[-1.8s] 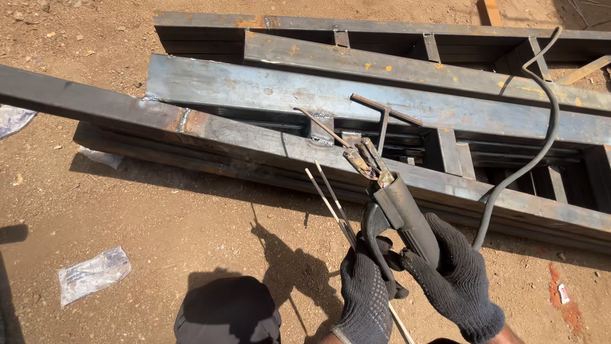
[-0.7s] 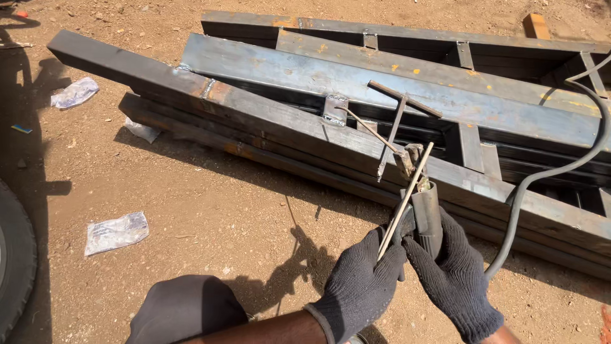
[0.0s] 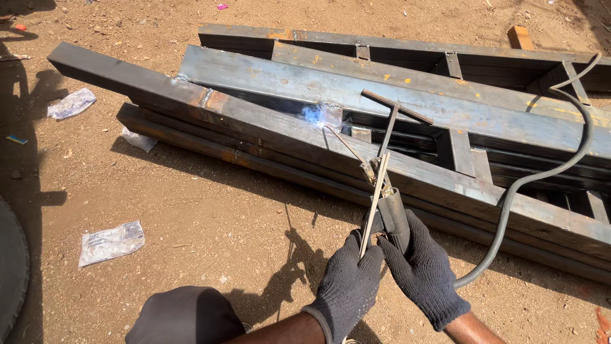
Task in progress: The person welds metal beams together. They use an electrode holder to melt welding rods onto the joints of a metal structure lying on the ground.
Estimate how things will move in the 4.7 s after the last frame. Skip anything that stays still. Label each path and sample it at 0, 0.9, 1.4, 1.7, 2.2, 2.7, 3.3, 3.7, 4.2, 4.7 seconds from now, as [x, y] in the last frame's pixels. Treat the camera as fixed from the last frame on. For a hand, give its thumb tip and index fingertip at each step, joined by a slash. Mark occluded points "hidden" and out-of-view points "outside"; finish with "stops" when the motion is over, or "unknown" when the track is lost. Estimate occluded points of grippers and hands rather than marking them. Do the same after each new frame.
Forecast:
bunch of spare welding rods: [374, 206] [366, 204] [370, 198] [369, 217] [367, 218] [370, 217] [372, 217] stops
left hand: [377, 251]/[379, 255] [372, 241]/[370, 241] [380, 226]/[373, 223] [374, 242]/[366, 238] [374, 249]/[362, 242] [375, 253]/[360, 243] [375, 254]/[357, 242] stops

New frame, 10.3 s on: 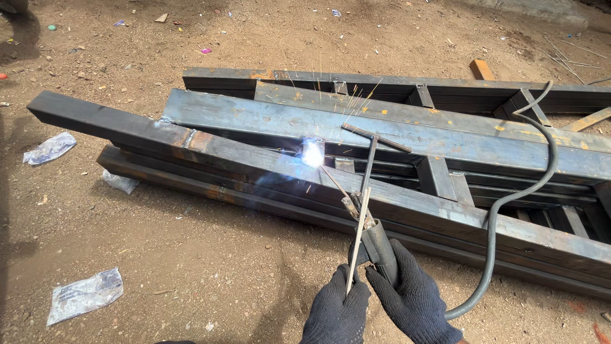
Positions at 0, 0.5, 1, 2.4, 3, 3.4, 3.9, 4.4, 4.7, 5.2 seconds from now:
black electrode holder: [375, 241] [376, 241] [375, 241] [380, 240] [376, 240] [383, 223] [372, 174] [409, 152] [404, 165] [490, 211]
bunch of spare welding rods: [358, 241] [358, 241] [353, 241] [357, 241] [357, 242] [353, 235] [348, 197] [380, 167] [370, 193] [452, 231]
left hand: [362, 286]/[352, 273] [362, 286]/[354, 275] [361, 284]/[356, 272] [363, 285]/[360, 279] [364, 286]/[359, 278] [356, 281]/[355, 276] [355, 235]/[358, 235] [389, 188]/[387, 199] [389, 195]/[392, 207] [473, 231]/[471, 229]
right hand: [368, 272]/[394, 243] [368, 273]/[393, 242] [370, 274]/[393, 243] [371, 271]/[396, 241] [369, 271]/[393, 243] [370, 257]/[398, 229] [368, 214]/[398, 188] [393, 200]/[439, 169] [399, 204]/[430, 177] [486, 253]/[513, 238]

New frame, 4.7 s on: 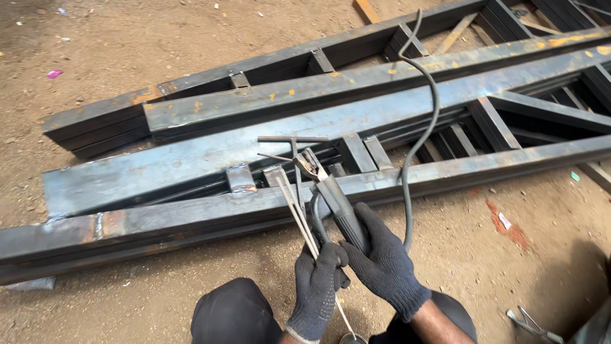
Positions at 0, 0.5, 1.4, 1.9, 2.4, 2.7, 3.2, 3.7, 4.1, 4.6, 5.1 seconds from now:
black electrode holder: [334, 201] [417, 207] [442, 217] [429, 219] [426, 219] [425, 219] [453, 214] [433, 214] stops
bunch of spare welding rods: [311, 244] [392, 239] [412, 248] [397, 255] stops
left hand: [329, 243]/[336, 247] [409, 239]/[406, 228] [427, 244]/[428, 241] [400, 237]/[419, 248] [398, 238]/[418, 250] [399, 238]/[417, 250] [408, 243]/[415, 244] [416, 246]/[421, 245] stops
right hand: [341, 246]/[361, 205] [423, 251]/[440, 225] [443, 256]/[465, 233] [438, 261]/[453, 235] [435, 261]/[450, 235] [434, 261]/[450, 237] [461, 244]/[464, 227] [438, 250]/[456, 229] stops

